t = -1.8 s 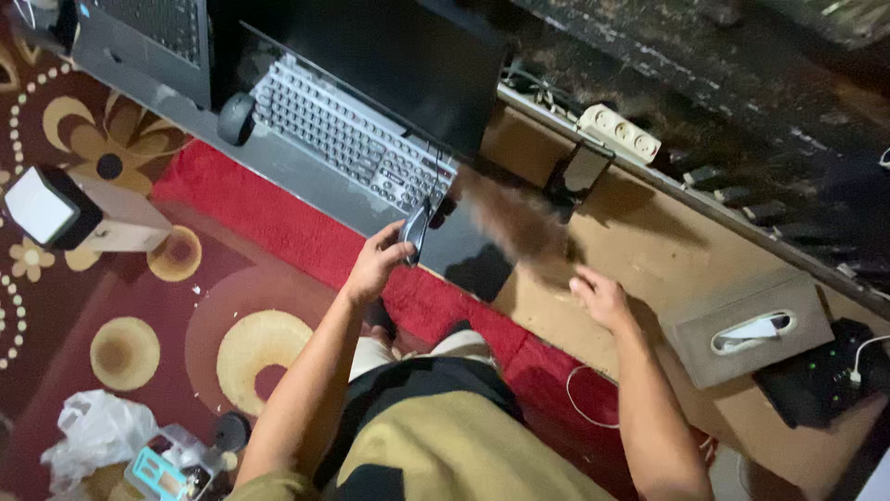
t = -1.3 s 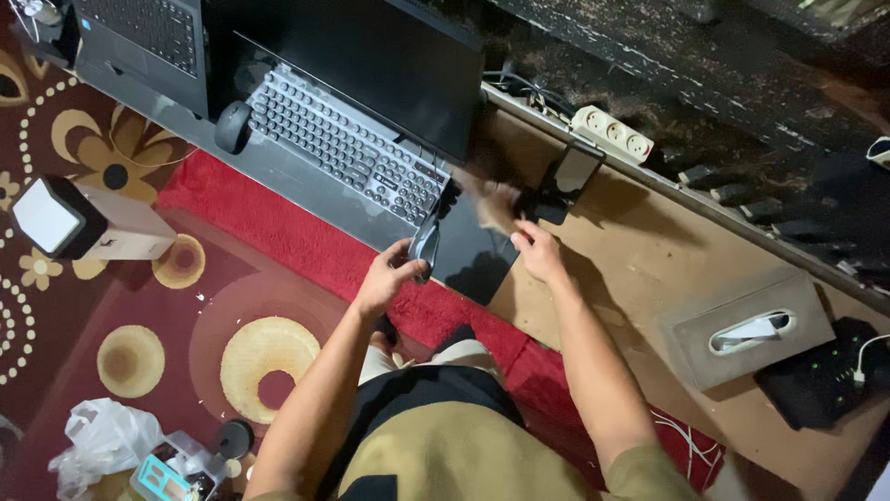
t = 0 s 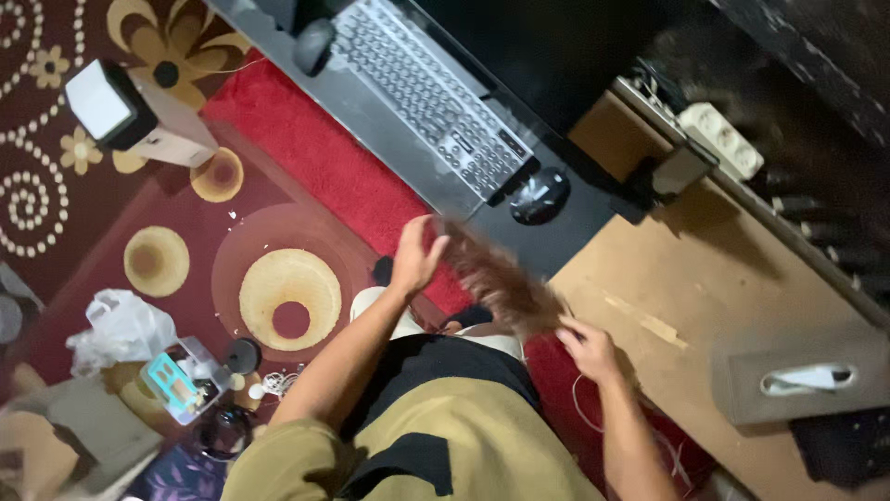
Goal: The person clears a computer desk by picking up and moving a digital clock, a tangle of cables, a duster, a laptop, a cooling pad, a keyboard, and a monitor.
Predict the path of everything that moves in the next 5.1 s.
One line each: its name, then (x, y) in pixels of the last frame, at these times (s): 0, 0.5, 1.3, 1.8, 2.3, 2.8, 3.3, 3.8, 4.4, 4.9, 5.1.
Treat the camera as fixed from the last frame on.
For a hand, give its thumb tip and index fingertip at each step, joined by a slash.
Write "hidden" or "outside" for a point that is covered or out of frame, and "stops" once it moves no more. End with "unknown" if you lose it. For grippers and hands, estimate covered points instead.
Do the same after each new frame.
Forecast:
brown feather duster: (501, 283) (396, 176) (358, 132) (385, 97) (310, 132) (237, 14) outside outside outside outside (316, 86)
matte black wireless mouse: (313, 46) (313, 46) (313, 46) (307, 50) (207, 122) (147, 60) (111, 49) outside outside outside outside
left hand: (444, 238)/(428, 214) (327, 226)/(310, 210) (273, 148)/(258, 131) (313, 70)/(289, 36) (213, 131)/(204, 126) (145, 75)/(147, 64) (106, 65)/(113, 58) outside outside outside outside
right hand: (560, 332)/(559, 318) (451, 223)/(454, 211) (405, 181)/(413, 173) (413, 174)/(422, 167) (357, 158)/(364, 150) (277, 60)/(288, 52) (278, 39)/(293, 36) outside outside (244, 63)/(260, 58) (243, 146)/(244, 148)

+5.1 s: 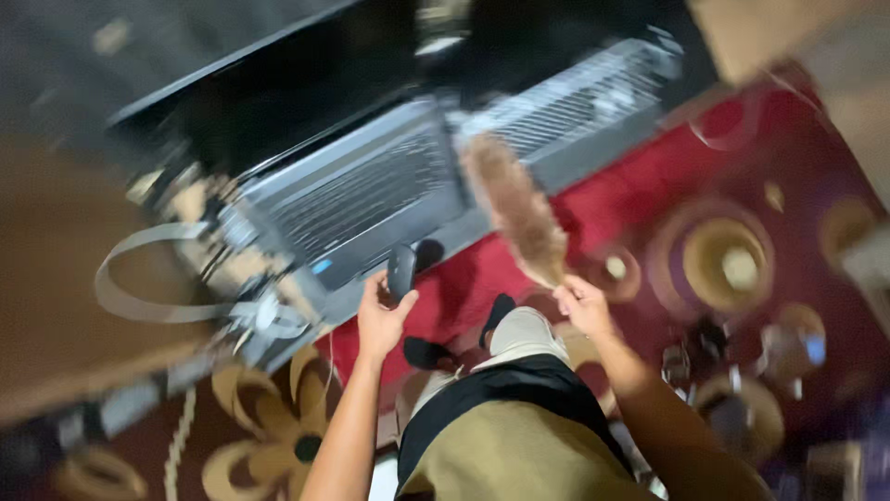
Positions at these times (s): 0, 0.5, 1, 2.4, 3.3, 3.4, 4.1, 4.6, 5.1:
brown feather duster: (517, 209) (735, 259) (886, 237) outside outside outside outside hidden hidden
matte black wireless mouse: (402, 271) (661, 237) (866, 194) outside outside outside outside hidden hidden
left hand: (415, 294)/(393, 273) (639, 253)/(627, 234) (807, 208)/(800, 198) outside outside outside outside (806, 231)/(780, 238) (699, 260)/(679, 266)
right hand: (557, 290)/(556, 290) (706, 349)/(709, 340) (807, 334)/(793, 334) outside outside outside outside outside/(882, 133) (716, 174)/(692, 162)

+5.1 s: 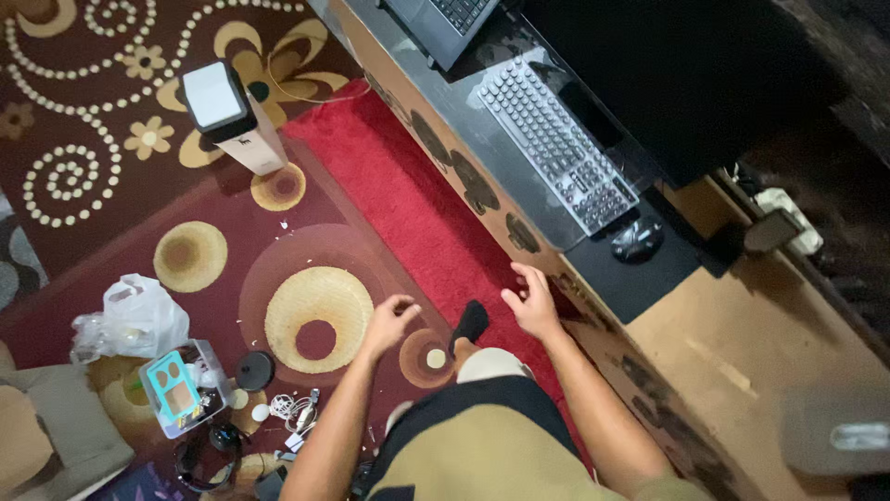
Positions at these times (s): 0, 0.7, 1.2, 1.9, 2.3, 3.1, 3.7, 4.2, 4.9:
dark gray laptop: (448, 19) (448, 19) (448, 19) (448, 19) (461, 5) (463, 82) (462, 69) (446, 63) (417, 177)
left hand: (418, 307)/(412, 300) (367, 131)/(367, 135) outside outside outside outside outside outside (408, 66)/(428, 66)
right hand: (506, 297)/(514, 270) (478, 104)/(482, 99) (512, 44)/(504, 59) outside outside (442, 54)/(477, 52) (468, 37)/(491, 47) (467, 21)/(481, 31) (399, 210)/(408, 223)

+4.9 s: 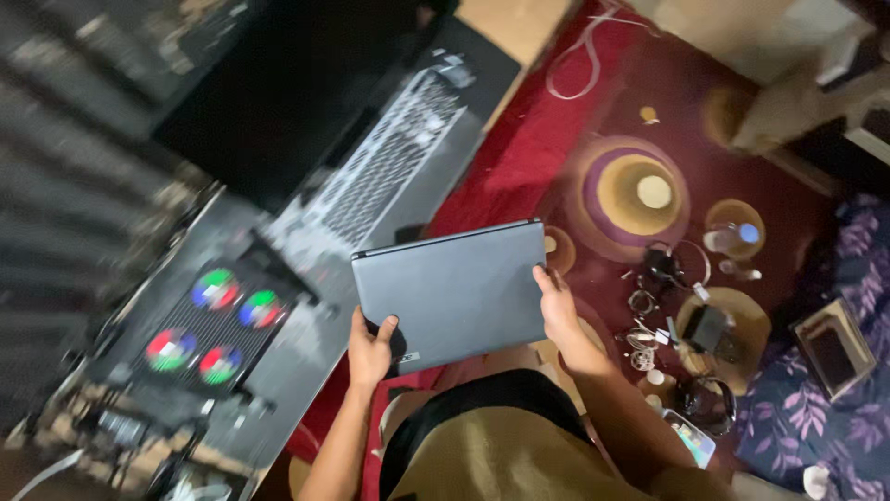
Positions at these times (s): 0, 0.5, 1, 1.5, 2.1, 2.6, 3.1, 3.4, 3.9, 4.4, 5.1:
dark gray laptop: (451, 295) (551, 206) (554, 85) (519, 32) outside outside outside outside hidden hidden hidden
black four-fan cooling pad: (216, 328) (216, 328) (216, 328) (216, 328) (216, 328) (216, 328) (216, 328) (216, 328) (216, 328) (216, 328) (262, 302)
left hand: (393, 317)/(374, 301) (512, 200)/(497, 196) (511, 106)/(504, 110) (520, 54)/(512, 66) (502, 29)/(493, 45) (500, 26)/(492, 43) (509, 63)/(488, 76) (520, 196)/(505, 209) (502, 325)/(494, 332) (361, 404)/(356, 409) (249, 395)/(235, 394)
right hand: (538, 270)/(534, 264) (648, 171)/(639, 167) (622, 11)/(615, 21) outside outside outside (522, 22)/(494, 1) (495, 136)/(462, 130) (443, 274)/(408, 273) (316, 297)/(288, 272) (324, 262)/(321, 263)

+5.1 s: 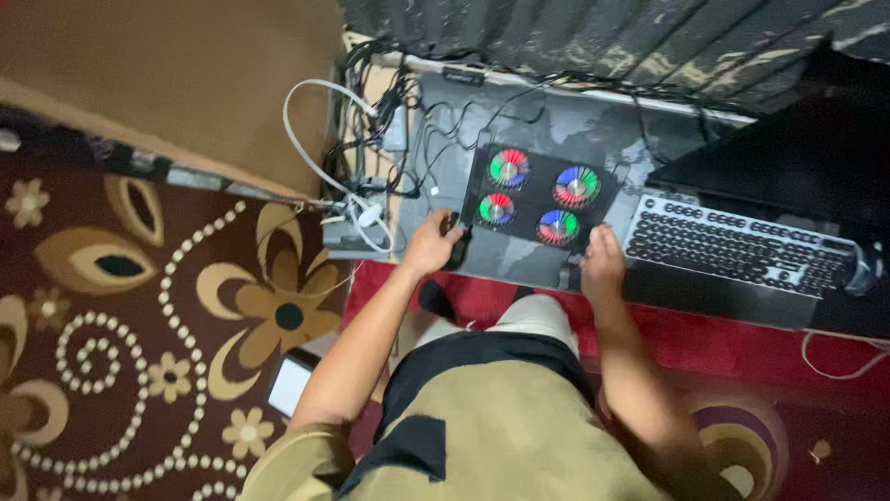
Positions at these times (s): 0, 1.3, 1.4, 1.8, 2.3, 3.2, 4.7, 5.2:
black four-fan cooling pad: (537, 196) (550, 286) (546, 292) (555, 283) (555, 233) (561, 210) (558, 211) (551, 216)
thin black USB cable: (434, 146) (434, 146) (434, 146) (448, 177) (425, 172) (418, 167) (422, 158) (424, 160)
left hand: (456, 230)/(448, 214) (479, 253)/(491, 241) (470, 240)/(482, 219) (484, 221)/(490, 217) (429, 222)/(427, 198) (348, 243)/(344, 237) (320, 219)/(306, 209) (462, 238)/(469, 216)
right hand: (595, 235)/(589, 231) (620, 276)/(610, 282) (618, 276)/(610, 283) (623, 270)/(615, 273) (636, 223)/(624, 216) (630, 218)/(621, 217) (599, 232)/(604, 226) (607, 249)/(611, 242)

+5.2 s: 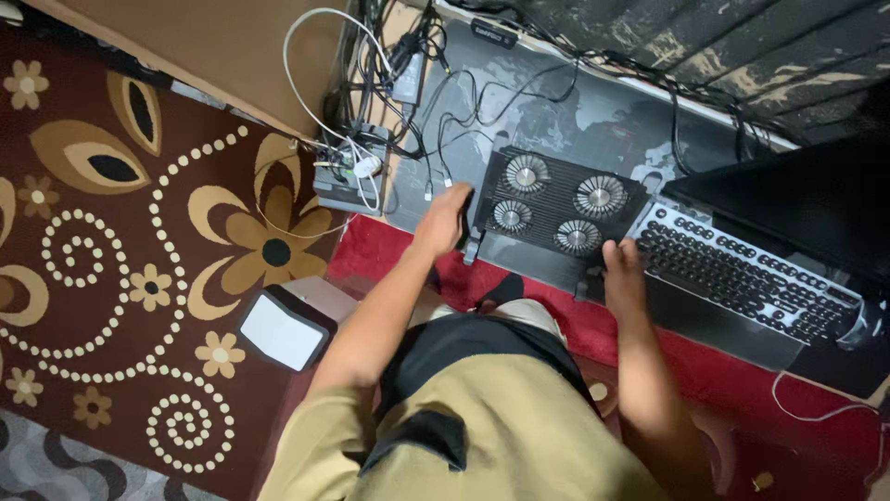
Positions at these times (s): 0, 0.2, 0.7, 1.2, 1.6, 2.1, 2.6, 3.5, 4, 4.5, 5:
black four-fan cooling pad: (556, 205) (564, 214) (577, 250) (624, 311) (645, 421) outside (577, 467) outside outside outside outside
thin black USB cable: (434, 118) (441, 135) (452, 210) (460, 255) (451, 246) (467, 194) (466, 209) (579, 364) outside outside outside
left hand: (459, 210)/(470, 188) (467, 203)/(475, 190) (474, 261)/(470, 251) (483, 331)/(490, 323) (429, 271)/(429, 264) (417, 160)/(414, 151) (438, 195)/(452, 187) (566, 417)/(574, 411) outside outside outside
right hand: (606, 251)/(611, 244) (634, 256)/(627, 254) (660, 273)/(655, 272) (715, 350)/(709, 318) outside/(724, 468) outside outside outside outside outside outside

